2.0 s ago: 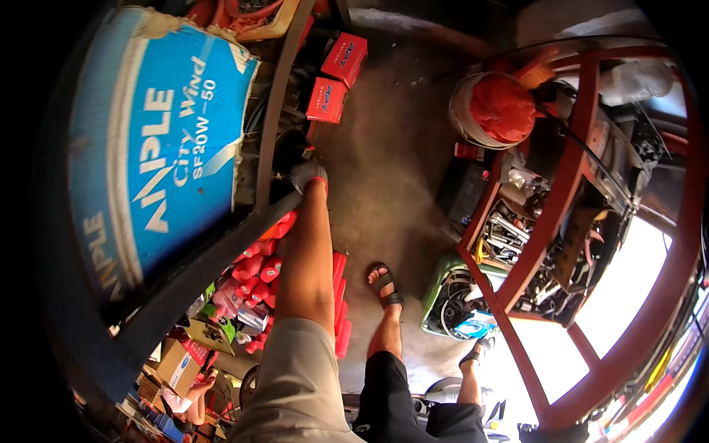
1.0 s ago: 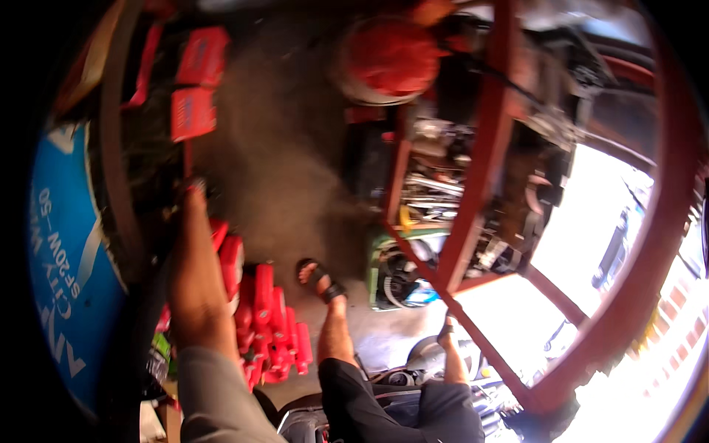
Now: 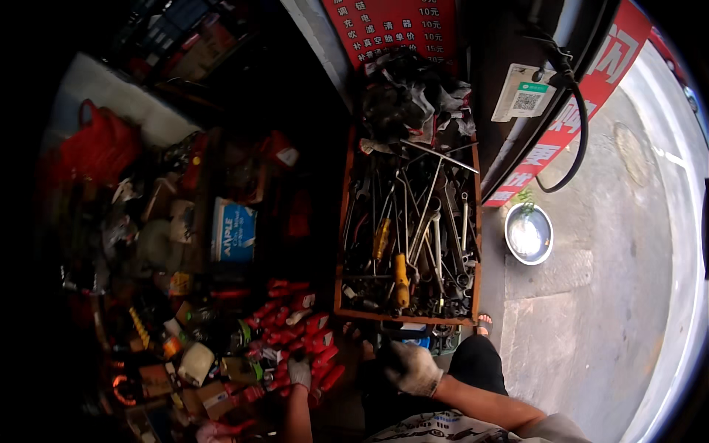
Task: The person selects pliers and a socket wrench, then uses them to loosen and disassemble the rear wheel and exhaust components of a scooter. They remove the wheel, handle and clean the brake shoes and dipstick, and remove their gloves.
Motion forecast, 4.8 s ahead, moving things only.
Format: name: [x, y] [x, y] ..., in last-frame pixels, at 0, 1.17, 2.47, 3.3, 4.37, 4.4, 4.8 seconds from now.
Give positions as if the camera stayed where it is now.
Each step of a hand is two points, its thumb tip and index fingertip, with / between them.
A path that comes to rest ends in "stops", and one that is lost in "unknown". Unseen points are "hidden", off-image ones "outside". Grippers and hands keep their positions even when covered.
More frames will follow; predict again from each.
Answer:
red-handled pliers: hidden hidden [352, 256] outside outside outside outside
T-handle socket wrench: hidden hidden [357, 307] outside outside outside outside
small dark metal part: [388, 357] [566, 380] [567, 383] [511, 395] hidden hidden hidden
left hand: [307, 351]/[306, 346] [381, 278]/[365, 263] [361, 286]/[342, 274] outside outside outside outside
right hand: [388, 360]/[387, 347] [577, 362]/[576, 365] [578, 367]/[576, 370] [516, 389]/[520, 384] [534, 421]/[534, 421] [541, 426]/[542, 425] outside

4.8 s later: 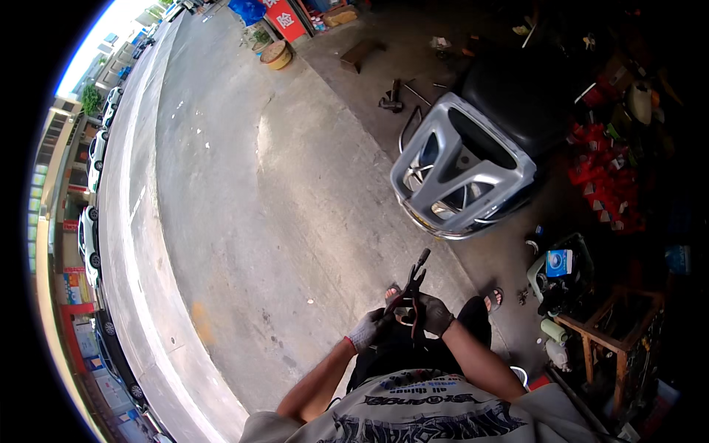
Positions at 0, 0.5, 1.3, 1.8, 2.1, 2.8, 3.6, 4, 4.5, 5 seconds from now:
red-handled pliers: [411, 295] [335, 181] [379, 75] [379, 71] [396, 96] [449, 158] [465, 157] [468, 159] [465, 152] [465, 152]
T-handle socket wrench: [411, 279] [348, 164] [384, 89] [366, 133] [349, 181] [413, 191] [414, 178] stops
left hand: [392, 316]/[395, 318] [333, 205]/[337, 204] [365, 79]/[363, 80] [371, 75]/[370, 77] [392, 97]/[392, 98] [449, 155]/[451, 159] [456, 158]/[466, 158] [458, 157]/[465, 159] [457, 150]/[461, 152] [458, 148]/[464, 151]
right hand: [415, 294]/[400, 295] [335, 172]/[328, 175] [374, 89]/[379, 88] [361, 127]/[358, 135] [342, 187]/[344, 187] [400, 199]/[402, 198] [403, 186]/[405, 186] unknown

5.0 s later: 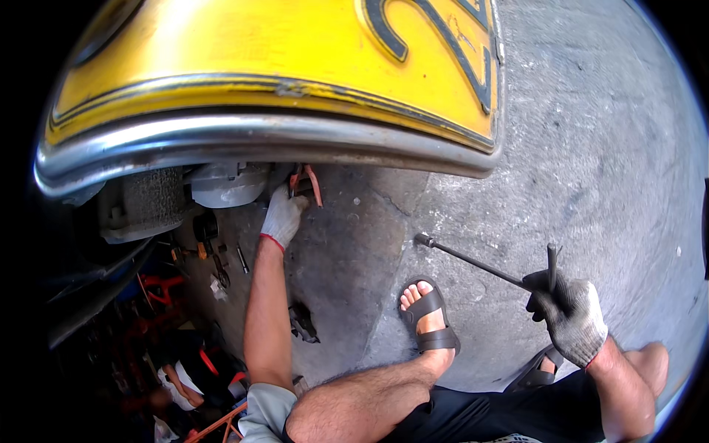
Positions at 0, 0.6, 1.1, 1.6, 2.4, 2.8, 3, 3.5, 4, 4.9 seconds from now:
red-handled pliers: [304, 176] [322, 158] [309, 164] [300, 158] [306, 164] [295, 173] stops
T-handle socket wrench: [485, 267] [494, 262] [494, 268] [484, 268] [477, 269] [477, 268] [472, 235] [426, 169] [403, 142] [412, 138]
left hand: [304, 200]/[304, 182] [336, 180]/[333, 167] [301, 191]/[312, 178] [283, 177]/[293, 157] [287, 176]/[310, 160] [299, 193]/[296, 172] [299, 183]/[301, 179] [303, 186]/[310, 190] stops
right hand: [542, 293]/[533, 285] [545, 289]/[537, 279] [542, 300]/[535, 285] [540, 295]/[531, 285] [536, 300]/[527, 289] [542, 298]/[533, 290] [552, 274]/[542, 263] [512, 196]/[499, 186] [495, 160]/[484, 143] [492, 147]/[489, 139]

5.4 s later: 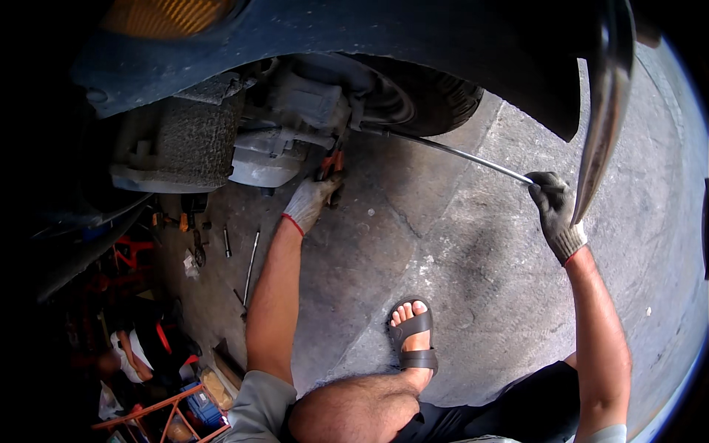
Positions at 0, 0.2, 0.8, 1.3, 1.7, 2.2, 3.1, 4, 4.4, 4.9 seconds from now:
red-handled pliers: [333, 158] [331, 160] [336, 160] [333, 161] [333, 160] [332, 162] [331, 163] [331, 165] [321, 165] [408, 240]
T-handle socket wrench: [460, 153] [456, 157] [460, 155] [459, 154] [460, 147] [456, 154] [455, 152] [456, 156] [488, 184] [532, 255]
left hand: [341, 174]/[341, 177] [338, 175]/[338, 184] [337, 173]/[341, 178] [338, 173]/[343, 180] [338, 172]/[340, 179] [338, 173]/[338, 182] [337, 173]/[336, 186] [336, 174]/[338, 187] [319, 176]/[308, 167] [412, 274]/[415, 282]
right hand: [533, 186]/[531, 177] [533, 179]/[527, 171] [529, 183]/[525, 181] [534, 186]/[533, 181] [544, 185]/[538, 156] [538, 181]/[531, 171] [540, 182]/[538, 164] [530, 183]/[525, 180] [548, 214]/[538, 208] [559, 281]/[535, 290]

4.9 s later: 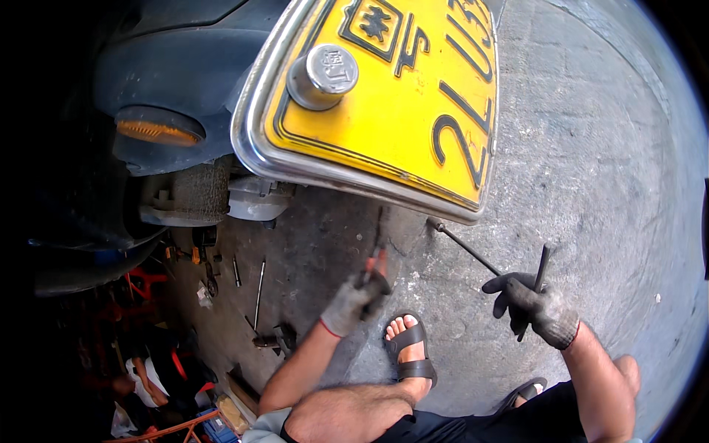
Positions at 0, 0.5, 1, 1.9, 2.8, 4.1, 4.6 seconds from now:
red-handled pliers: [377, 257] [536, 342] [625, 375] hidden hidden hidden hidden
T-handle socket wrench: [483, 260] [514, 278] [649, 333] hidden hidden hidden hidden
left hand: [381, 285]/[386, 292] [517, 358]/[515, 359] [609, 391]/[608, 377] [83, 371]/[90, 375] [49, 191]/[51, 204] [63, 169]/[63, 185] [63, 172]/[61, 190]
right hand: [510, 281]/[493, 293] [527, 326]/[520, 325] [622, 368]/[612, 361] unknown

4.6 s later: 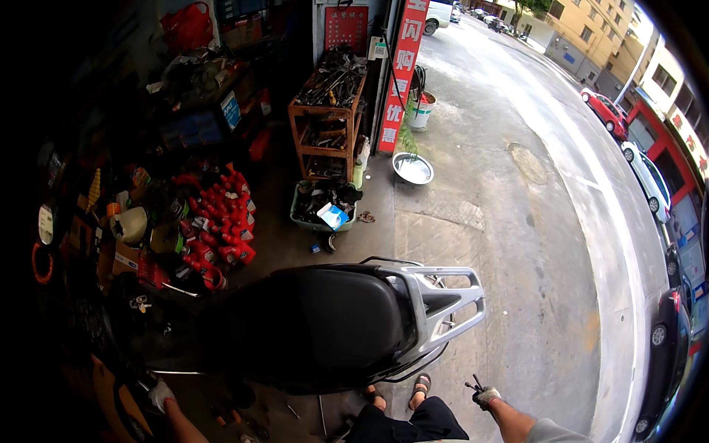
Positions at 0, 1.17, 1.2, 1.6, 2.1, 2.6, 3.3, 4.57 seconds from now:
T-handle socket wrench: [474, 389] [469, 383] [469, 382] [468, 381] [463, 398] hidden hidden [463, 381]
left hand: [156, 375]/[154, 393] [166, 360]/[166, 369] [167, 359]/[167, 369] [166, 359]/[169, 369] [170, 384]/[166, 390] [135, 413]/[120, 410] [134, 413]/[129, 415] [283, 411]/[278, 409]
right hand: [474, 396]/[476, 399] [469, 391]/[471, 394] [468, 391]/[471, 393] [469, 390]/[472, 394] [463, 405]/[466, 405] [444, 425]/[449, 433] [436, 421]/[444, 429] [465, 385]/[464, 386]

